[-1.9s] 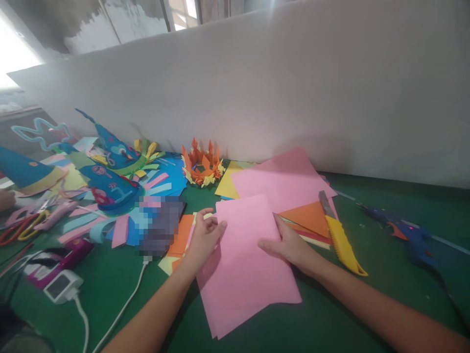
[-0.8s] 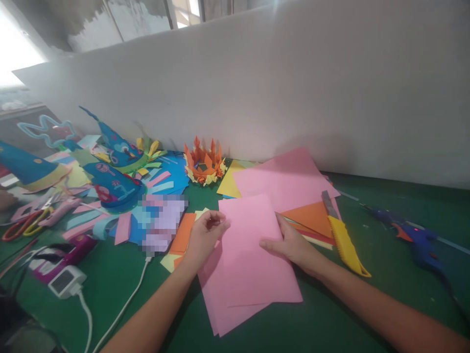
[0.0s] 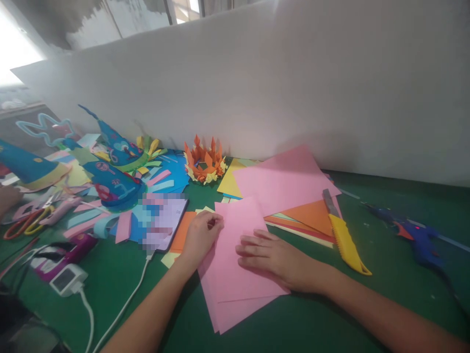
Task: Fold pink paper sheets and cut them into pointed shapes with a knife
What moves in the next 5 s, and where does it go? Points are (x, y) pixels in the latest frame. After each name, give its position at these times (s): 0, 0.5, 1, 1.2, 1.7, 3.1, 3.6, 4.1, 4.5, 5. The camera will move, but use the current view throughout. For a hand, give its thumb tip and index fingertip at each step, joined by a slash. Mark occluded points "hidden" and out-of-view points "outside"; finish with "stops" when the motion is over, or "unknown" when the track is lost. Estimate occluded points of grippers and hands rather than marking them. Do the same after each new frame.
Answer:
left hand: (222, 222)/(224, 221) (221, 224)/(224, 223) (221, 224)/(224, 225) (221, 224)/(225, 225) (219, 225)/(223, 225) (217, 226)/(225, 234) (234, 235)/(234, 234) (249, 244)/(240, 224) (248, 243)/(247, 226) (248, 242)/(246, 225)
right hand: (260, 268)/(236, 264) (259, 268)/(235, 267) (259, 267)/(236, 269) (259, 268)/(237, 269) (257, 268)/(238, 269) (259, 265)/(237, 267) (257, 264)/(250, 216) (251, 234)/(249, 205) (261, 246)/(254, 221) (291, 302)/(277, 281)

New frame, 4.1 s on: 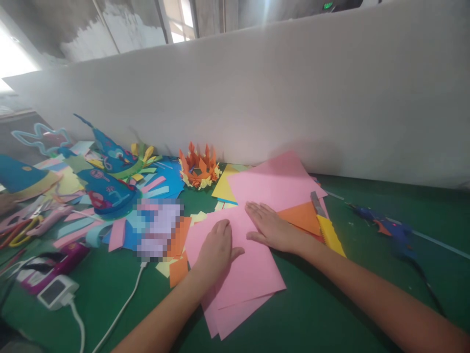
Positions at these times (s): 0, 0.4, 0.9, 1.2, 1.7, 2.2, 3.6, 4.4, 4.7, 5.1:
pink paper sheet: (241, 256) (241, 256) (239, 256) (232, 252) (230, 251) (230, 249) (225, 244) stops
yellow utility knife: (329, 233) (329, 233) (329, 233) (329, 233) (326, 226) (316, 256) (297, 271) (297, 270) (301, 270) (294, 273)
left hand: (243, 247)/(234, 227) (242, 245)/(240, 229) (241, 244)/(240, 228) (233, 243)/(244, 228) (260, 290)/(254, 258) (252, 294)/(247, 277) (239, 241)/(242, 224) (239, 241)/(242, 224) (239, 242)/(241, 224) (245, 241)/(249, 226)
right hand: (244, 237)/(242, 209) (254, 248)/(248, 224) (283, 299)/(269, 281) (303, 243)/(296, 230) (322, 227)/(320, 211) (316, 266)/(295, 245) (294, 273)/(282, 266) (296, 269)/(283, 259) (300, 269)/(287, 260) (292, 274)/(278, 262)

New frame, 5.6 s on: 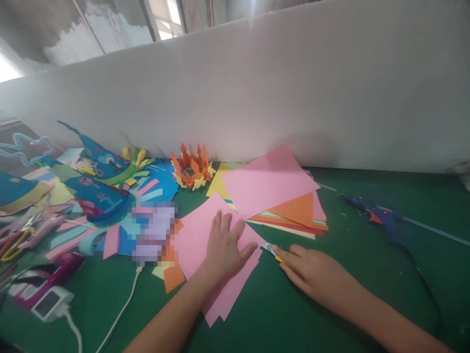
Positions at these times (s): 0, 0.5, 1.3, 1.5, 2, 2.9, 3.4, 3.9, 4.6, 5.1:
pink paper sheet: (221, 244) (220, 245) (220, 255) (220, 256) (222, 256) (221, 257) (222, 261) (221, 268) stops
yellow utility knife: (285, 262) (286, 258) (284, 262) (281, 263) (279, 264) (265, 249) (264, 247) (262, 258) (257, 257) (250, 245)
left hand: (254, 243)/(244, 225) (254, 243)/(244, 224) (251, 246)/(245, 233) (240, 234)/(239, 223) (247, 240)/(238, 219) (248, 241)/(238, 219) (247, 240)/(240, 224) (231, 231)/(234, 223) (232, 233)/(233, 216) unknown
right hand: (284, 263)/(272, 249) (289, 261)/(276, 248) (288, 263)/(271, 252) (285, 265)/(269, 254) (284, 267)/(270, 254) (269, 249)/(259, 238) (267, 247)/(256, 239) (267, 262)/(255, 252) (261, 260)/(252, 247) (252, 247)/(245, 235)

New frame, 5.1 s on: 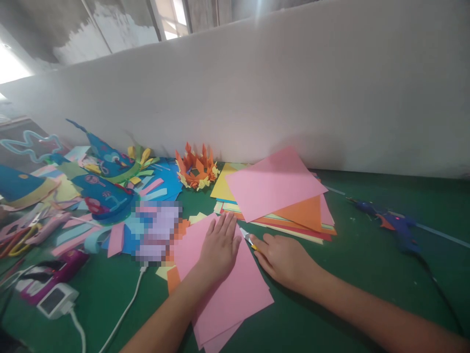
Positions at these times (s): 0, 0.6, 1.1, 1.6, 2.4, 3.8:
pink paper sheet: (226, 273) (226, 273) (226, 272) (226, 273) (227, 273) (227, 299)
pink paper sheet: (275, 182) (275, 182) (275, 182) (275, 182) (275, 182) (244, 177)
yellow utility knife: (256, 248) (254, 245) (247, 238) (247, 241) (254, 234) (268, 210)
right hand: (258, 250)/(250, 237) (258, 248)/(251, 235) (250, 240)/(245, 228) (250, 243)/(245, 229) (258, 236)/(253, 224) (268, 214)/(259, 213)

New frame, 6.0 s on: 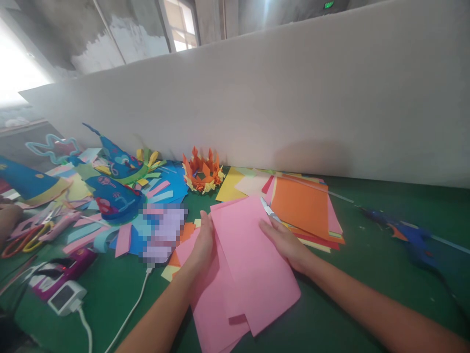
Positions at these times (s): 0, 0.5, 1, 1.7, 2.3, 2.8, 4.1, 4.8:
pink paper sheet: (253, 260) (244, 254) (248, 242) (249, 240) (246, 241) (237, 246) stops
left hand: (215, 210)/(231, 213) (227, 216)/(213, 212) (231, 218)/(228, 216) (230, 219)/(230, 214) (226, 218)/(225, 212) (218, 223)/(222, 223) (217, 239)/(218, 238) (215, 239)/(215, 240)
right hand: (259, 219)/(252, 212) (254, 246)/(244, 224) (254, 235)/(250, 218) (253, 236)/(252, 217) (252, 233)/(255, 211) (243, 266)/(229, 247) (244, 268)/(229, 255) (242, 269)/(228, 259)

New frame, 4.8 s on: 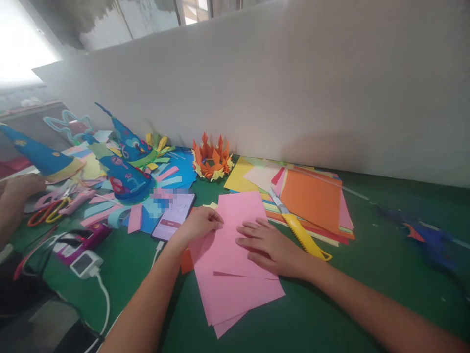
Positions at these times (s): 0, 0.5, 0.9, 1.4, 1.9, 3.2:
left hand: (223, 225)/(222, 225) (218, 227)/(220, 229) (221, 227)/(233, 236) (251, 252)/(241, 226) (249, 251)/(241, 224) (269, 266)/(259, 232)
right hand: (249, 254)/(235, 244) (249, 254)/(235, 244) (250, 258)/(239, 238) (257, 226)/(255, 211) (256, 224)/(257, 205) (275, 261)/(273, 263)

